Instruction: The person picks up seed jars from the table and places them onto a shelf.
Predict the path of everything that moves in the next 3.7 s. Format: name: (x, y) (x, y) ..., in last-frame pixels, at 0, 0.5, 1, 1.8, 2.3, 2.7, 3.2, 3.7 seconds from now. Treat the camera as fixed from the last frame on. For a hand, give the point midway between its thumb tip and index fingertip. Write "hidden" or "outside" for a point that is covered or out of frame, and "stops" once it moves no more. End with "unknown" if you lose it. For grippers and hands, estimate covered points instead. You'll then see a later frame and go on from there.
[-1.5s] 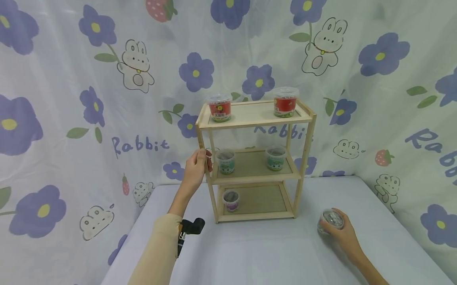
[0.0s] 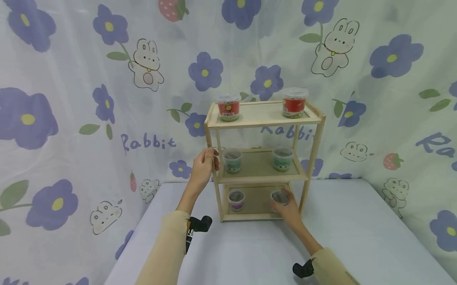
left hand: (207, 152) (208, 152) (208, 152) (207, 152) (208, 152) (207, 152) (207, 152) (200, 171)
right hand: (271, 196) (272, 191) (271, 192) (273, 191) (274, 186) (275, 184) (281, 194) (304, 193)

